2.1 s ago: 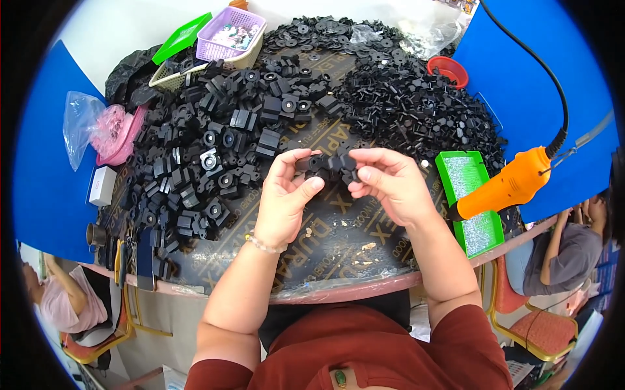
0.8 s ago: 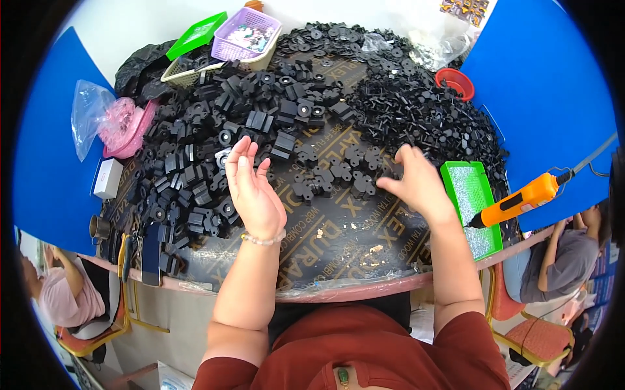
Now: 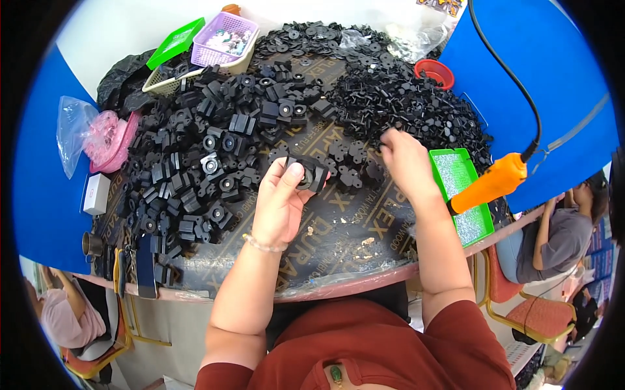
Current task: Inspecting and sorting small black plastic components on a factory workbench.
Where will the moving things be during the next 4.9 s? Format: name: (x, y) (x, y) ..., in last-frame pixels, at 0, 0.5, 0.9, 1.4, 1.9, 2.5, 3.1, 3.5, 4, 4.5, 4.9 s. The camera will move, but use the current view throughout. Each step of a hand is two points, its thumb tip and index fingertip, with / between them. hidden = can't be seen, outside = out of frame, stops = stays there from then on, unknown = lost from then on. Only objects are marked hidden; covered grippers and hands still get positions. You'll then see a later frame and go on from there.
black plastic housing: (309, 175) (298, 168) (316, 170) (319, 177) (299, 165) (327, 176) (332, 188) (338, 184) (385, 159) hidden hidden
small black plastic cover: hidden hidden (367, 162) (341, 216) (318, 243) (348, 176) hidden hidden hidden hidden hidden
left hand: (296, 165)/(303, 162) (281, 159)/(298, 157) (300, 165)/(309, 151) (308, 173)/(308, 155) (285, 163)/(290, 147) (318, 178)/(309, 151) (325, 183)/(328, 168) (333, 193)/(329, 163) (310, 195)/(296, 161) (293, 173)/(283, 149) (280, 159)/(267, 138)
right hand: (382, 151)/(384, 140) (407, 160)/(406, 159) (376, 156)/(374, 154) (354, 188)/(352, 180) (326, 240)/(320, 235) (352, 183)/(345, 173) (357, 202)/(344, 199) (354, 196)/(351, 164) (393, 166)/(391, 148) (367, 153)/(359, 134) (289, 149)/(299, 122)

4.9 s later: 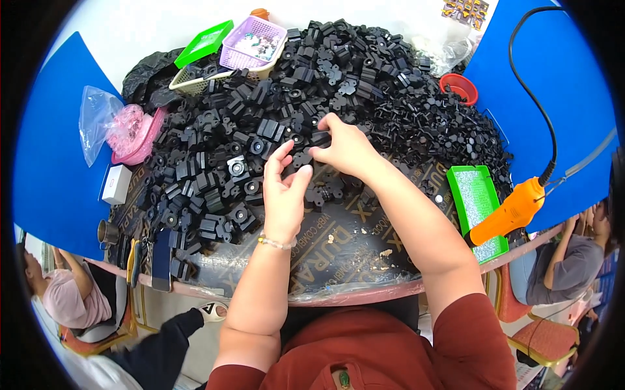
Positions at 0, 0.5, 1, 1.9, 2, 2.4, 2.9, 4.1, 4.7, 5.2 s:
black plastic housing: (321, 138) (339, 180) (353, 188) (351, 195) (348, 198) (348, 209) (355, 213) hidden hidden hidden
small black plastic cover: hidden hidden (437, 176) (381, 186) (377, 189) (370, 200) (361, 210) hidden hidden hidden
black plastic housing: hidden (364, 135) (364, 135) (364, 135) (364, 135) (364, 135) (364, 135) (359, 130) (352, 185) (356, 184)
left hand: (305, 166)/(293, 144) (330, 180)/(340, 162) (345, 189)/(348, 168) (338, 181)/(353, 178) (334, 178)/(355, 183) (332, 177)/(357, 201) (342, 184)/(356, 189) (321, 177)/(312, 159) (345, 191)/(342, 168) (345, 192)/(337, 170)
right hand: (314, 157)/(325, 130) (427, 192)/(431, 183) (427, 180)/(431, 177) (380, 192)/(379, 168) (378, 196)/(375, 170) (379, 201)/(364, 178) (360, 226)/(350, 187) (359, 131)/(361, 120) (420, 225)/(425, 211) (385, 190)/(377, 176)

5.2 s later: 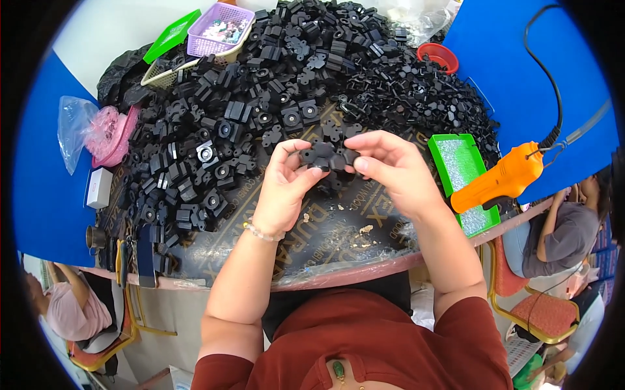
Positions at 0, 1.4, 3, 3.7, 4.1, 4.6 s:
black plastic housing: hidden hidden (319, 164) (311, 154) (313, 158) (318, 159)
small black plastic cover: hidden hidden hidden hidden (402, 152) (339, 162)
left hand: (316, 168)/(306, 145) (331, 185)/(319, 153) (321, 169)/(319, 140) (307, 160)/(298, 127) (313, 171)/(303, 126) (329, 181)/(312, 135)
right hand: (358, 162)/(348, 147) (341, 187)/(332, 156) (412, 169)/(414, 153) (403, 165)/(403, 159) (408, 162)/(402, 149) (348, 161)/(338, 139)

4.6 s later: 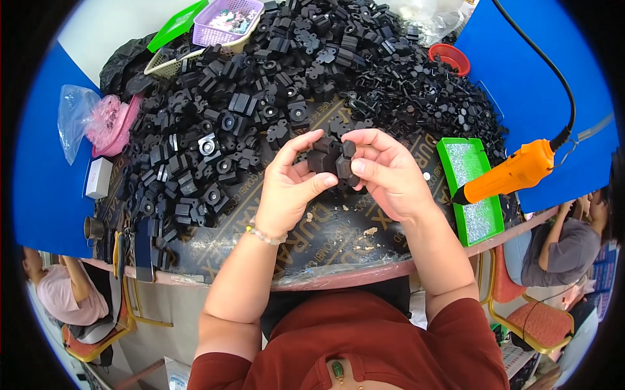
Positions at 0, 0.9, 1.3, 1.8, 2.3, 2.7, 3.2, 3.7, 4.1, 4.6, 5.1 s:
black plastic housing: (324, 158) (331, 173) (332, 172) (338, 178) (346, 186) (363, 205) (331, 178) hidden hidden hidden hidden
small black plastic cover: (347, 163) (373, 157) (364, 162) (357, 179) (354, 184) hidden hidden hidden hidden hidden hidden
black plastic housing: hidden hidden hidden hidden hidden hidden (279, 124) (337, 123) (345, 160) (341, 166) (355, 170)
small black plastic cover: hidden hidden hidden hidden hidden hidden hidden hidden (411, 133) (356, 167) (367, 175)
left hand: (335, 181)/(319, 133) (322, 189)/(340, 153) (345, 197)/(332, 138) (345, 205)/(330, 135) (347, 213)/(342, 147) (355, 226)/(359, 146) (283, 135)/(277, 118) (313, 123)/(321, 104) (325, 160)/(331, 139) (340, 170)/(337, 143) (349, 183)/(348, 150)
right hand: (356, 162)/(346, 138) (378, 157)/(365, 130) (371, 161)/(358, 134) (361, 177)/(352, 143) (362, 192)/(353, 151) (374, 220)/(361, 174) (404, 180)/(394, 161) (414, 146)/(415, 133) (411, 143)/(413, 128) (365, 194)/(358, 183) (366, 193)/(371, 162)

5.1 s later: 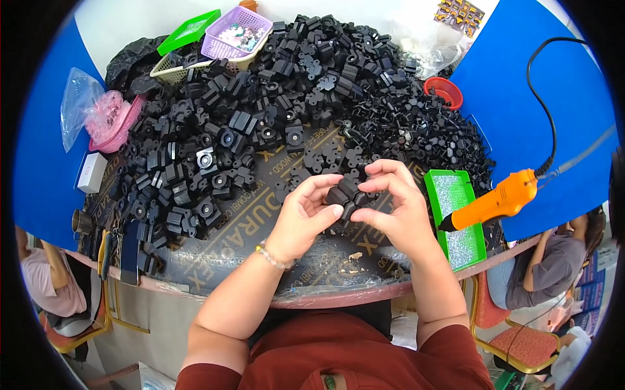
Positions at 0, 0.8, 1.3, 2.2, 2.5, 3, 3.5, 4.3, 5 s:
black plastic housing: (346, 197) (398, 195) hidden hidden hidden hidden hidden hidden hidden
black plastic housing: hidden hidden hidden (313, 171) (331, 183) (331, 189) (321, 190) (334, 193) (398, 187)
small black plastic cover: hidden hidden hidden hidden hidden (353, 182) (350, 182) (343, 189) hidden
left hand: (339, 209)/(341, 177) (353, 229)/(346, 179) (339, 216)/(327, 174) (308, 182)/(309, 156) (326, 196)/(324, 167) (315, 188)/(320, 172) (303, 178)/(322, 172) (312, 184)/(322, 171) (330, 201)/(323, 170)
right hand: (355, 219)/(362, 190) (391, 217)/(400, 191) (361, 171)/(368, 167) (399, 150)/(403, 144) (399, 155)/(406, 152) (351, 188)/(357, 173) (360, 189)/(357, 176) (344, 197)/(347, 171) (391, 196)/(406, 192)

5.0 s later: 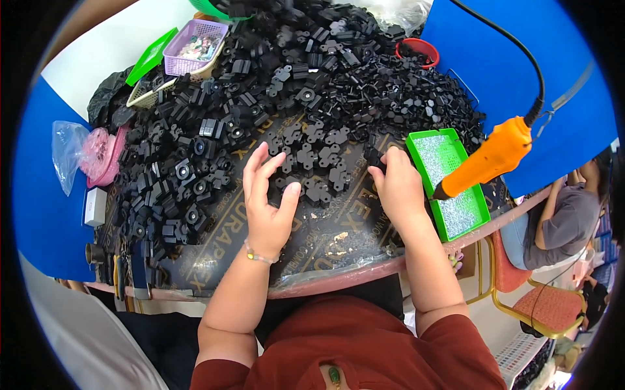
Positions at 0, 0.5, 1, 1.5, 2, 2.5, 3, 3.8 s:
black plastic housing: hidden hidden (306, 112) (310, 134) (273, 185) (288, 186) (300, 190) (342, 195)
small black plastic cover: hidden hidden hidden hidden (345, 179) (352, 177) (311, 190) hidden
left hand: (299, 187)/(285, 157) (284, 116)/(284, 106) (313, 117)/(301, 107) (289, 125)/(304, 117) (257, 180)/(263, 169) (278, 194)/(276, 165) (292, 199)/(288, 169) (309, 215)/(302, 169)
right hand: (370, 169)/(385, 162) (370, 149)/(371, 147) (375, 141)/(375, 126) (374, 144)/(365, 131) (345, 188)/(344, 175) (355, 180)/(353, 172) (326, 198)/(315, 184) (352, 211)/(354, 193)

